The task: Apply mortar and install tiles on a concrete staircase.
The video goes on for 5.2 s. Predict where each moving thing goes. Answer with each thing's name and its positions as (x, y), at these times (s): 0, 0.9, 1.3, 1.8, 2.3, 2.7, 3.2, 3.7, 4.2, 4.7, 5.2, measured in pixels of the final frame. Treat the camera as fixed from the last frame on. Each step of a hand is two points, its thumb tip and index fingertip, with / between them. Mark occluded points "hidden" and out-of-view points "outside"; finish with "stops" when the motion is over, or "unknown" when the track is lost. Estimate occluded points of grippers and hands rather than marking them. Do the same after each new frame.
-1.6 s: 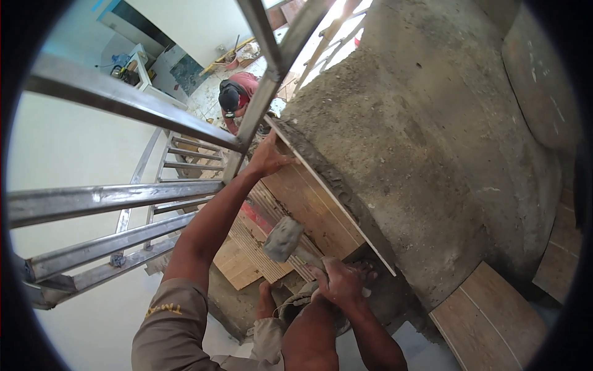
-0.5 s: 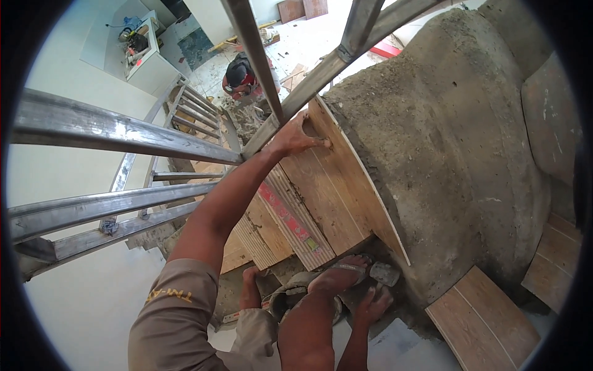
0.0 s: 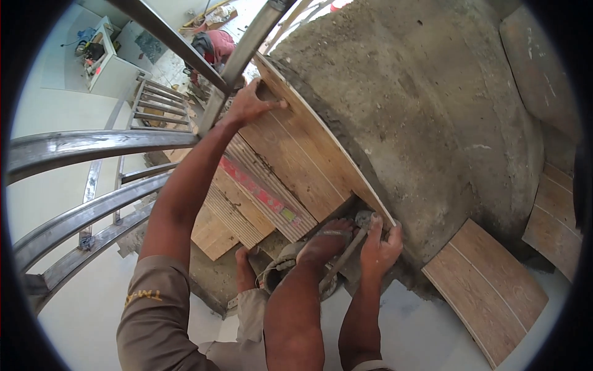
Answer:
wood-look ceramic tile: (322, 148) (320, 147) (320, 148) (321, 147) (252, 241) stops
left hand: (283, 107)/(261, 79) (284, 106)/(264, 77) (283, 106)/(268, 80) (283, 104)/(264, 75) (214, 246)/(187, 197) unknown
right hand: (377, 218)/(380, 219) (379, 214)/(381, 215) (380, 215)/(383, 213) (380, 213)/(385, 213) (387, 282)/(389, 281) (346, 310)/(347, 314) (314, 327)/(318, 328) (223, 328)/(231, 329) (234, 323)/(240, 324) (244, 337)/(249, 338) (239, 332)/(243, 334)

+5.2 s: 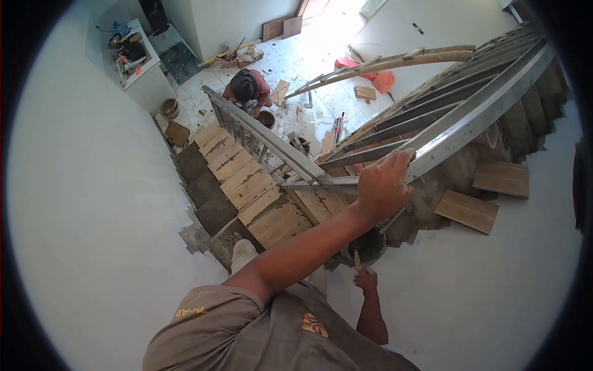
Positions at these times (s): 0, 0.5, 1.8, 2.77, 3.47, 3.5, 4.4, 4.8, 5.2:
rubber mallet: (394, 218) (394, 218) (394, 218) (397, 212) (386, 182) (393, 173) (393, 175) (388, 213) (399, 211)
wood-look ceramic tile: (415, 166) (415, 166) (397, 158) (391, 160) stops
left hand: (412, 181)/(411, 152) (411, 173)/(405, 150) (407, 151)/(394, 150) (402, 149)/(396, 151) (400, 141)/(388, 144) (399, 141)/(388, 145) (397, 141)/(392, 143) (398, 141)/(394, 146) (399, 141)/(395, 147)
right hand: (357, 267)/(357, 271) (364, 272)/(362, 276) (413, 184)/(416, 184) (390, 218)/(393, 222) (389, 192)/(393, 192) (391, 187)/(395, 189) (393, 185)/(397, 186) (390, 221)/(393, 224) (398, 221)/(401, 223)

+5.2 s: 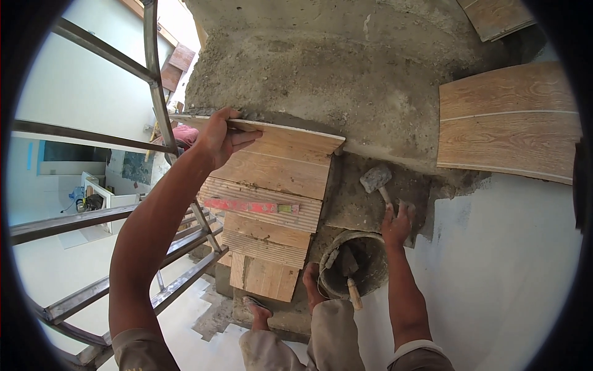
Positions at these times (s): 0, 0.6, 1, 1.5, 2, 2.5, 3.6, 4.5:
wood-look ceramic tile: (271, 139) (267, 138) (268, 136) (268, 136) (270, 139) (267, 140) (267, 137) (256, 132)
left hand: (234, 111)/(249, 120) (235, 111)/(248, 119) (235, 110)/(247, 118) (232, 107)/(243, 117) (258, 133)/(251, 112) (317, 141)/(317, 126) (318, 134)/(312, 124) (271, 165)/(264, 129)
right hand: (389, 204)/(398, 201) (354, 128)/(351, 119) (347, 121)/(350, 118) (327, 171)/(330, 176) (323, 168)/(328, 162) (316, 173)/(322, 163) (313, 175)/(324, 158) (331, 212)/(340, 203)

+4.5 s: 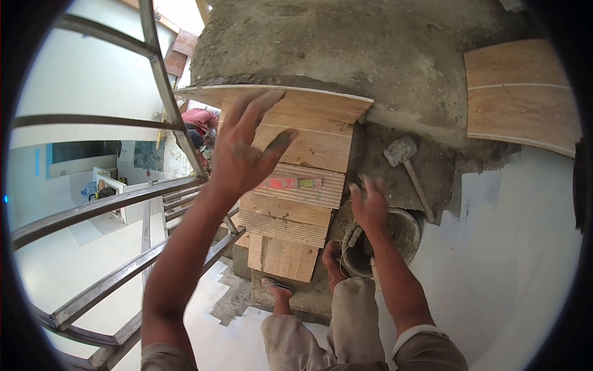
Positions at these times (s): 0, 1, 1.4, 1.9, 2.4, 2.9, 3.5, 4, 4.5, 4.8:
rubber mallet: (407, 165) (410, 158) (413, 153) (403, 157) (315, 119) (308, 117) (316, 101) (321, 110) (326, 107) (334, 111)
left hand: (295, 133)/(285, 93) (255, 196)/(236, 176) (261, 102)/(268, 86) (263, 100)/(275, 73) (259, 104)/(276, 72) (259, 104)/(277, 71) unknown
right hand: (355, 187)/(364, 177) (421, 179)/(433, 171) (424, 171)/(433, 168) (416, 172)/(427, 175) (336, 132)/(349, 128) (327, 129)/(342, 126) (330, 125)/(345, 121) (334, 128)/(353, 125) (342, 132)/(362, 128) (348, 130)/(366, 127)

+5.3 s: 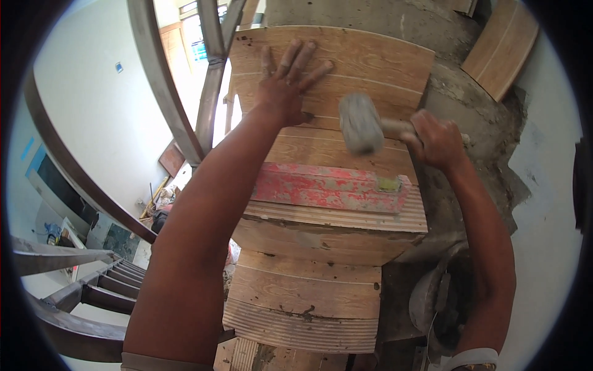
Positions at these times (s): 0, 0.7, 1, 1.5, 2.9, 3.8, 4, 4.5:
rubber mallet: (378, 127) (375, 115) (374, 118) (386, 115) (452, 164) (456, 164) stops
red spirit level: (326, 188) (326, 188) (326, 188) (326, 188) (326, 188) (312, 311) stops
right hand: (401, 133)/(417, 124) (397, 130)/(415, 123) (400, 130)/(416, 121) (417, 130)/(433, 123) (472, 188)/(471, 187) (471, 184)/(470, 185) (472, 184)/(471, 185) (476, 185)/(477, 185)

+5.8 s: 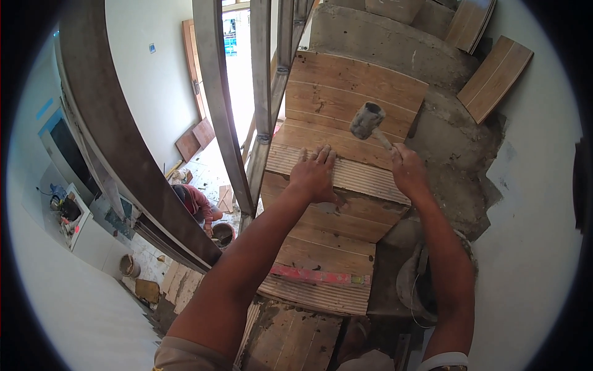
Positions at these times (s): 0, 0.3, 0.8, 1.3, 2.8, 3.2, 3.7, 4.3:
rubber mallet: (374, 130) (376, 140) (377, 144) (380, 115) (408, 151) (401, 153) (369, 133) (455, 173)
right hand: (395, 152)/(394, 150) (395, 160)/(396, 161) (400, 159)/(400, 158) (400, 135)/(399, 130) (424, 168)/(425, 165) (420, 173)/(421, 167) (390, 150)/(391, 148) (465, 186)/(467, 187)

